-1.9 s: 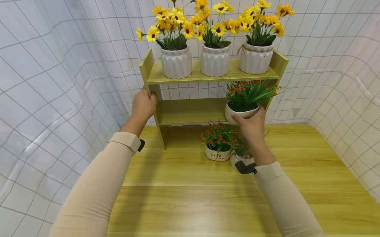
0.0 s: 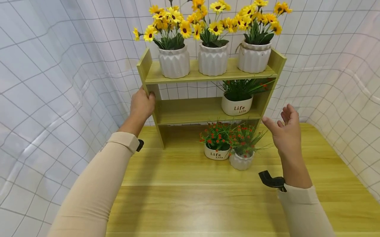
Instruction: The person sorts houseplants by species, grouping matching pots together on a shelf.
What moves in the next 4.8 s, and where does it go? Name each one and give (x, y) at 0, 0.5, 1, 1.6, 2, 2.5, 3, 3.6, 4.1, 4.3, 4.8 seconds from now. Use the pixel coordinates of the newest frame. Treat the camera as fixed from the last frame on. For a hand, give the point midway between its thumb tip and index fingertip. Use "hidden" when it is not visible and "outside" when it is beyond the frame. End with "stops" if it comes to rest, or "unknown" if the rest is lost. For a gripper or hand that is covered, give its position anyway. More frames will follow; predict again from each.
ribbed white pot with red flowers: (242, 154) (242, 154) (242, 154) (243, 154) (243, 153) (244, 153) (243, 152) (243, 153) (247, 148) (249, 142) (239, 128)
right hand: (271, 111) (270, 147) (245, 158) (239, 155) (239, 153) (241, 152) (239, 154) (239, 153) (244, 147) (246, 143) (238, 128)

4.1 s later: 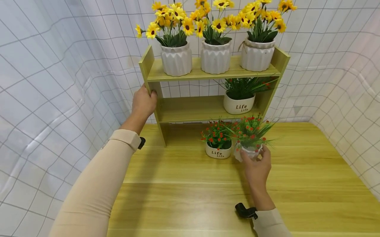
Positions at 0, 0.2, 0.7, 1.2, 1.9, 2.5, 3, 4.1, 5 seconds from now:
ribbed white pot with red flowers: (249, 147) (250, 142) (241, 127) (221, 113) (206, 108) (204, 103) (204, 101) stops
right hand: (246, 146) (248, 142) (240, 126) (218, 111) (203, 105) (199, 100) (200, 96) (236, 122) (220, 146)

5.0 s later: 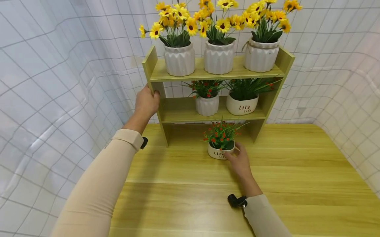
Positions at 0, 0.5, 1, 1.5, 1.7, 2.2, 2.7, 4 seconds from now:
oval white 'Life' pot with bushy red flowers: (221, 146) (221, 146) (220, 147) (213, 136) (204, 131) (198, 131) (199, 127) (178, 107)
right hand: (223, 146) (221, 145) (223, 147) (218, 135) (211, 131) (206, 132) (203, 129) (179, 105)

